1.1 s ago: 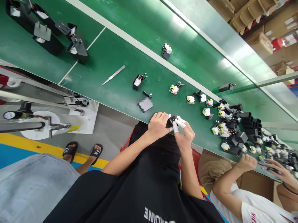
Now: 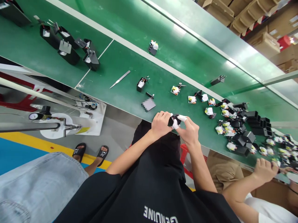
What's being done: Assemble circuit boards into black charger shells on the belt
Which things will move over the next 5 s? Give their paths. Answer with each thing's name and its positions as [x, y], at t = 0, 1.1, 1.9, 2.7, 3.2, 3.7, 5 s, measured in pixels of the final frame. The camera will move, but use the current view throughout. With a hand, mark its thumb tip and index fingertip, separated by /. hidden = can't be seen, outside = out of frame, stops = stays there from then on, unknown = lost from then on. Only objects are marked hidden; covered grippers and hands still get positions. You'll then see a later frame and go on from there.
black charger shell with board: [173, 121] [173, 120] [174, 120] [173, 121] [172, 121] [198, 110] [173, 123]
left hand: [172, 122]/[171, 117] [177, 123]/[170, 117] [179, 124]/[170, 117] [178, 123]/[169, 118] [169, 120]/[169, 119] [175, 124]/[171, 115] [173, 126]/[174, 114]
right hand: [177, 120]/[177, 117] [176, 122]/[179, 117] [177, 120]/[177, 116] [176, 119]/[175, 116] [173, 123]/[173, 121] [193, 115]/[197, 111] [173, 125]/[182, 117]

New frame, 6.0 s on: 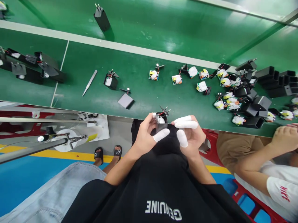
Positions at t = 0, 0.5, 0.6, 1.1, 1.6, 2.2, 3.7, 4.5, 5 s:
black charger shell with board: [161, 121] [157, 117] [157, 116] [148, 116] [95, 97] [59, 74] [61, 68] stops
black charger shell with board: [126, 100] [126, 100] [126, 100] [126, 100] [126, 100] [126, 100] [150, 115] hidden hidden
left hand: [170, 131]/[163, 120] [147, 105]/[166, 114] [147, 108]/[164, 114] [150, 120]/[148, 117] [92, 100]/[100, 95] [80, 81]/[73, 76] [148, 118]/[156, 108] unknown
right hand: [177, 128]/[176, 126] [159, 122]/[160, 112] [159, 122]/[160, 111] [155, 121]/[144, 107] [160, 110]/[160, 104] [157, 111]/[157, 106] [156, 120]/[155, 121] [157, 120]/[162, 118] unknown

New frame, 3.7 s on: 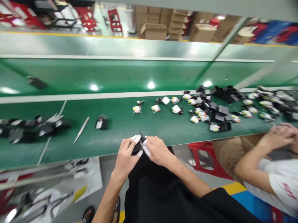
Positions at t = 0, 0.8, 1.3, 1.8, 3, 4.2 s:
black charger shell with board: [139, 144] hidden hidden [144, 137] [150, 135] [122, 124]
black charger shell with board: [101, 123] [101, 123] [101, 123] [101, 123] [97, 124] [115, 130]
right hand: [146, 147]/[145, 149] [148, 148]/[152, 144] unknown

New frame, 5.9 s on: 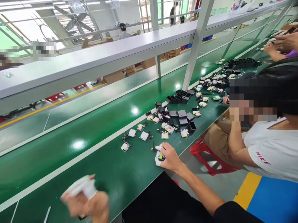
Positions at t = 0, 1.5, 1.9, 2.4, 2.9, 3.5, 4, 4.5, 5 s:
circuit board with plug cap: [161, 155] [140, 175] [117, 200] [133, 180] [130, 183] [131, 197] [127, 205] [117, 211] [119, 210]
black charger shell: hidden [136, 193] [107, 216] [115, 210] [118, 209] [114, 214] [112, 213] [116, 207] [117, 206]
right hand: [159, 158]/[156, 152] [138, 198]/[141, 169] [114, 222]/[117, 184] [129, 194]/[130, 169] [123, 186]/[128, 175] [127, 220]/[129, 182] outside/[125, 186] outside/[113, 197] outside/[114, 199]

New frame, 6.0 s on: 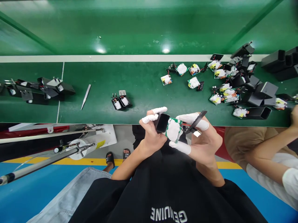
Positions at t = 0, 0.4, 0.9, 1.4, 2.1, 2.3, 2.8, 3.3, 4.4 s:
circuit board with plug cap: [174, 129] [169, 130] [166, 128] [165, 127] [162, 123] [164, 125] [168, 114] [166, 111] [167, 109]
black charger shell: [162, 123] [162, 124] [162, 124] [161, 124] [164, 126] [165, 130] [168, 117] [166, 114] [165, 112]
left hand: [174, 125]/[157, 121] [177, 129]/[159, 123] [177, 132]/[158, 124] [174, 128]/[159, 123] [171, 130]/[159, 119] [171, 133]/[163, 120] [166, 122]/[163, 112] [163, 121]/[160, 110] [165, 116]/[162, 109]
right hand: [168, 141]/[181, 118] [165, 142]/[178, 120] [163, 138]/[173, 122] [162, 137]/[171, 122] [172, 139]/[177, 117] [170, 141]/[173, 123] [175, 115]/[174, 109] [169, 121]/[173, 107] [172, 111]/[171, 110]

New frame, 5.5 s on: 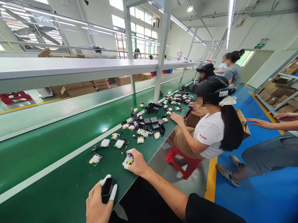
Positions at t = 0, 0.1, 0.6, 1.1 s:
circuit board with plug cap: [128, 161] [128, 161] [128, 162] [123, 167]
left hand: [111, 193]/[105, 184] [110, 193]/[104, 185] [93, 205]/[80, 206] outside
right hand: [124, 165]/[125, 155] [124, 166]/[125, 155] [122, 165]/[125, 157] [124, 167]/[127, 162]

